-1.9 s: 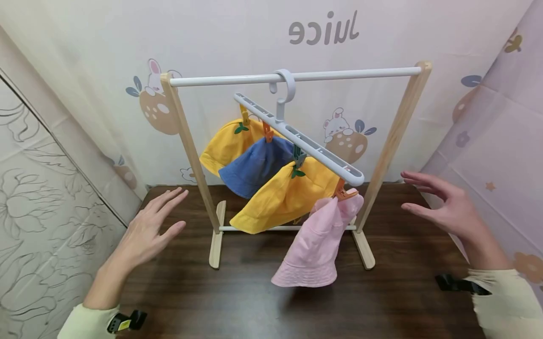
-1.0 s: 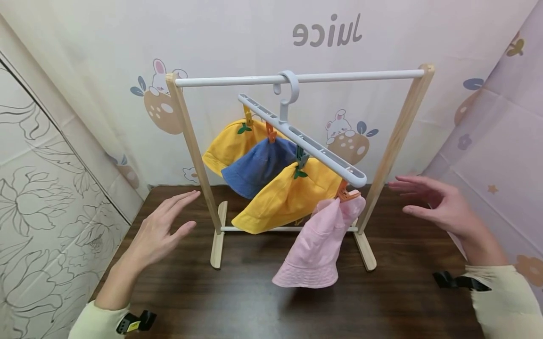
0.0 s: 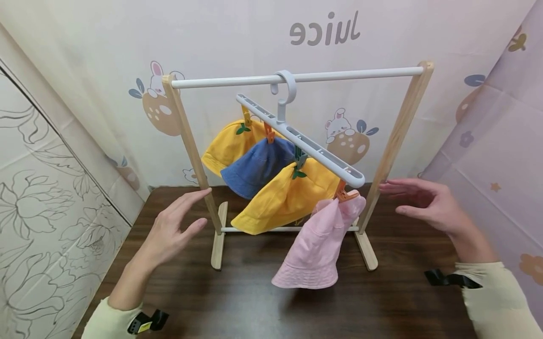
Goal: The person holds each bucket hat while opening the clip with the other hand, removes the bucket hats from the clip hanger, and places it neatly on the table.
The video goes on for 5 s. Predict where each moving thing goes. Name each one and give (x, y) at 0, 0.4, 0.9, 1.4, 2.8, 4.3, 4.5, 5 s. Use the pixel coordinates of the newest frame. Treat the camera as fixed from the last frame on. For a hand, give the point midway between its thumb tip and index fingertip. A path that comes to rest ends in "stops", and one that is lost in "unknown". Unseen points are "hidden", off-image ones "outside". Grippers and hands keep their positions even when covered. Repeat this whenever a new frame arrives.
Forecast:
left hand: (215, 206) (221, 207) (229, 205) (239, 203) (257, 203) (283, 203) (287, 203) (291, 203)
right hand: (402, 197) (397, 200) (392, 199) (389, 197) (380, 198) (372, 199) (370, 199) (367, 199)

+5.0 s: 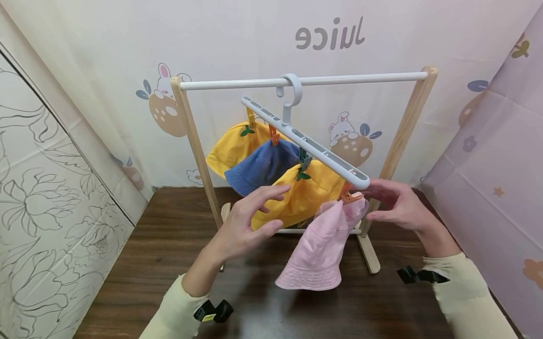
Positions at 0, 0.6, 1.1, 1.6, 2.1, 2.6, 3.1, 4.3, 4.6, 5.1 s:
pink bucket hat: (320, 248) (320, 248) (318, 248) (316, 249) (315, 250) (313, 250) (312, 249) (305, 252) stops
left hand: (296, 204) (302, 205) (303, 204) (308, 204) (317, 206) (326, 207) (326, 205) (337, 204) (339, 205) (344, 203)
right hand: (370, 202) (367, 203) (365, 205) (364, 208) (361, 211) (361, 213) (362, 211) (357, 222) stops

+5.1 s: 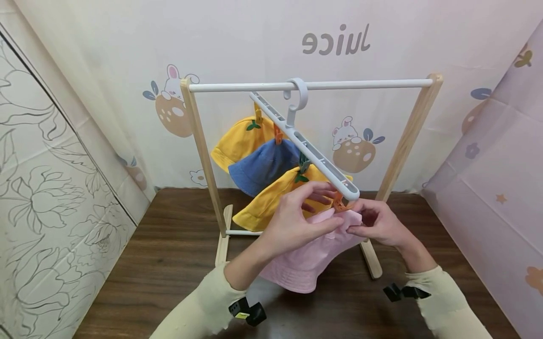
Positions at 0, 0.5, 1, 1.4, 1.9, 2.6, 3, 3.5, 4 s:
left hand: (349, 206) (350, 205) (352, 204) (353, 203) (355, 204) (361, 205) stops

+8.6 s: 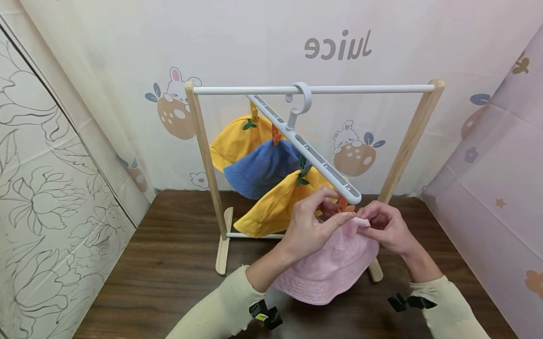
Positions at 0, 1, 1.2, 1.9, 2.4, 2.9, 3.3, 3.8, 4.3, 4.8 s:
pink bucket hat: (328, 265) (329, 265) (329, 265) (331, 267) (333, 266) (335, 266) stops
right hand: (369, 226) (369, 228) (368, 229) (370, 234) (373, 235) (376, 236) (376, 236) (377, 237) stops

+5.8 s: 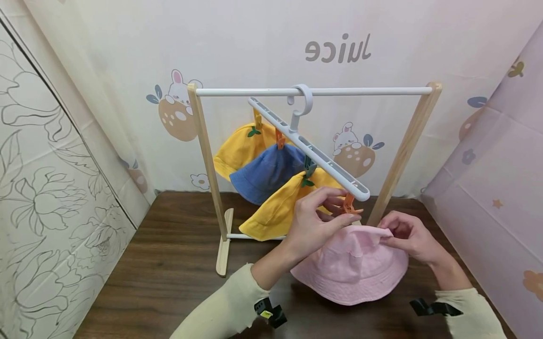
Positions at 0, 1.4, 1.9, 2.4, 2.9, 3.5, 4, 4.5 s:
pink bucket hat: (351, 265) (353, 266) (354, 266) (358, 265) (364, 267) (372, 267) (376, 267) (379, 266)
gray clip hanger with colored clips: (302, 143) (304, 143) (313, 145) stops
left hand: (364, 207) (366, 205) (362, 207) (354, 206) (349, 211) (342, 221) (341, 220) (351, 221)
right hand: (393, 238) (393, 238) (394, 240) (398, 240) (405, 242) (412, 243) (417, 243) (421, 243)

